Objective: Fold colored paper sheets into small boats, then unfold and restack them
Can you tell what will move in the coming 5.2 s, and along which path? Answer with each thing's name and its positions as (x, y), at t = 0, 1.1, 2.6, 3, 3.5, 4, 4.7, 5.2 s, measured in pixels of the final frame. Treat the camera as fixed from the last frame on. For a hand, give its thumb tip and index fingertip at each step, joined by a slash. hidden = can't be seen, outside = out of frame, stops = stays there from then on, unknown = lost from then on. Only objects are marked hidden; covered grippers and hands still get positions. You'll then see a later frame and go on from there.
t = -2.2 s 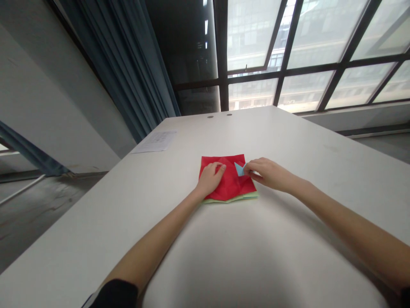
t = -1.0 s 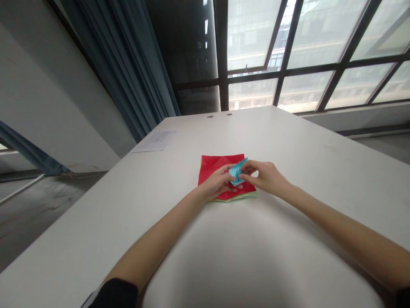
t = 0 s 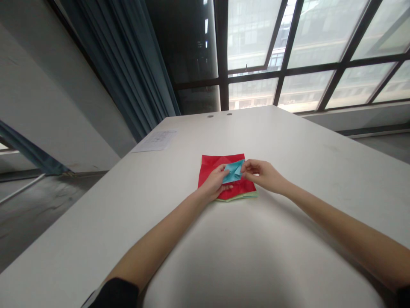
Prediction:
light blue paper sheet: (233, 172) (239, 181) (237, 186) (241, 178) (231, 168) (235, 174) (250, 176) (249, 173)
left hand: (232, 170)/(233, 168) (235, 177)/(236, 178) (237, 182)/(238, 181) (241, 179)/(241, 175) (228, 162)/(227, 171) (229, 162)/(228, 174) (248, 185)/(245, 175) (242, 184)/(243, 178)
right hand: (245, 176)/(243, 174) (246, 171)/(244, 170) (246, 174)/(244, 177) (253, 156)/(254, 162) (243, 169)/(240, 168) (244, 179)/(240, 178) (244, 169)/(246, 174) (247, 161)/(249, 165)

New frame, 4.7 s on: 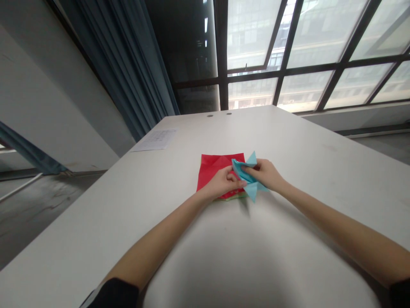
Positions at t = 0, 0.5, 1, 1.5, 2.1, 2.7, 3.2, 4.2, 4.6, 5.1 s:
light blue paper sheet: (249, 175) (248, 172) (251, 166) (243, 168) (241, 167) (236, 167) (235, 169) (236, 169) (237, 167) (236, 175)
left hand: (246, 184)/(244, 174) (241, 182)/(242, 177) (244, 182)/(246, 178) (239, 176)/(242, 175) (244, 176)/(241, 177) (235, 171)/(237, 172) (224, 167)/(227, 167) (220, 167)/(219, 165) (225, 165)/(225, 168) (221, 166)/(219, 170)
right hand: (243, 168)/(245, 173) (246, 160)/(247, 164) (248, 158)/(251, 163) (242, 168)/(241, 168) (241, 176)/(240, 173) (241, 174)/(239, 167) (246, 171)/(242, 169) (248, 163)/(250, 170) (249, 162)/(252, 159) (252, 170)/(240, 159)

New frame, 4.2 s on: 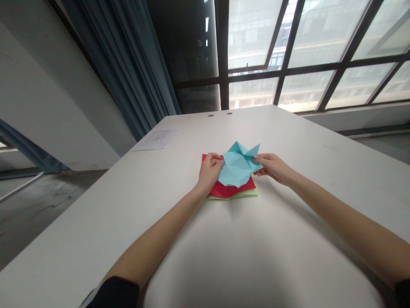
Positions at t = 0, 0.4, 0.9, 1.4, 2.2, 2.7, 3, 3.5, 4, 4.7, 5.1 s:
light blue paper sheet: (238, 165) (239, 164) (238, 171) (236, 168) (237, 172) (235, 173) (231, 167) (239, 169) (244, 180) (240, 166) (221, 151)
left hand: (223, 163)/(222, 161) (227, 161)/(227, 165) (223, 162)/(221, 166) (217, 155)/(215, 155) unknown
right hand: (250, 159)/(252, 167) (251, 158)/(254, 155) (254, 166)/(242, 155) (250, 163)/(244, 155) (245, 164)/(245, 163) (247, 163)/(245, 163) (250, 159)/(248, 160) (255, 155)/(255, 155) (254, 157)/(253, 157) (270, 145)/(270, 147) (245, 153)/(251, 137)

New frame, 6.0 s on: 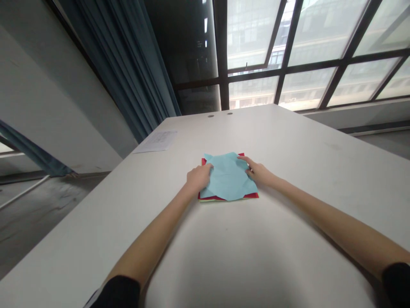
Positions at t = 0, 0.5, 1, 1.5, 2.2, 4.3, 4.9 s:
light blue paper sheet: (228, 176) (228, 177) (228, 178) (229, 180) (227, 177) (143, 173) (143, 173)
colored paper stack with red sheet: (228, 197) (228, 197) (245, 199) (249, 202) (255, 198) (146, 177) (146, 177)
left hand: (209, 173)/(212, 168) (212, 173)/(213, 173) (230, 185)/(226, 171) (225, 184)/(216, 165) (233, 184)/(230, 174) (209, 171)/(208, 165) (209, 171)/(207, 165)
right hand: (248, 171)/(239, 159) (246, 176)/(239, 167) (238, 189)/(231, 173) (245, 196)/(239, 168) (249, 197)/(242, 167) unknown

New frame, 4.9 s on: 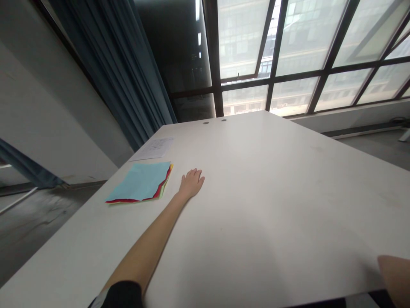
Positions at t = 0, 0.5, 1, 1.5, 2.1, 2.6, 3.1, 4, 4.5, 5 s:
light blue paper sheet: (142, 181) (142, 181) (142, 181) (142, 181) (142, 181) (142, 181) (142, 181) (138, 180) (143, 180) (176, 177)
left hand: (203, 177)/(201, 172) (203, 177)/(201, 172) (202, 178)/(200, 172) (210, 183)/(209, 172) unknown

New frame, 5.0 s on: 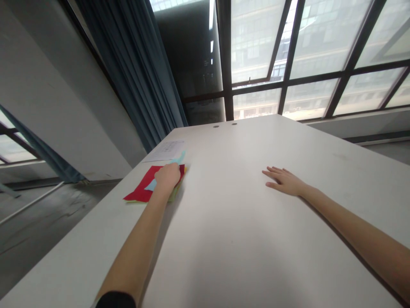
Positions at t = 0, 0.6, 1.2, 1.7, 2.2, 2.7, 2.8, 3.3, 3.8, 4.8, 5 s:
light blue paper sheet: (188, 182) (241, 181) (249, 181) (246, 181) (246, 182) (246, 182) (245, 182) (246, 185) (248, 188) (246, 192) (245, 192)
right hand: (268, 185)/(263, 172) (272, 174)/(265, 170) (267, 187)/(259, 177) (267, 181)/(262, 173) (266, 181)/(263, 170) (266, 180)/(264, 167) (266, 179)/(264, 165) (267, 178)/(266, 179) (270, 178)/(264, 178) (253, 185)/(248, 182) (247, 189)/(241, 184)

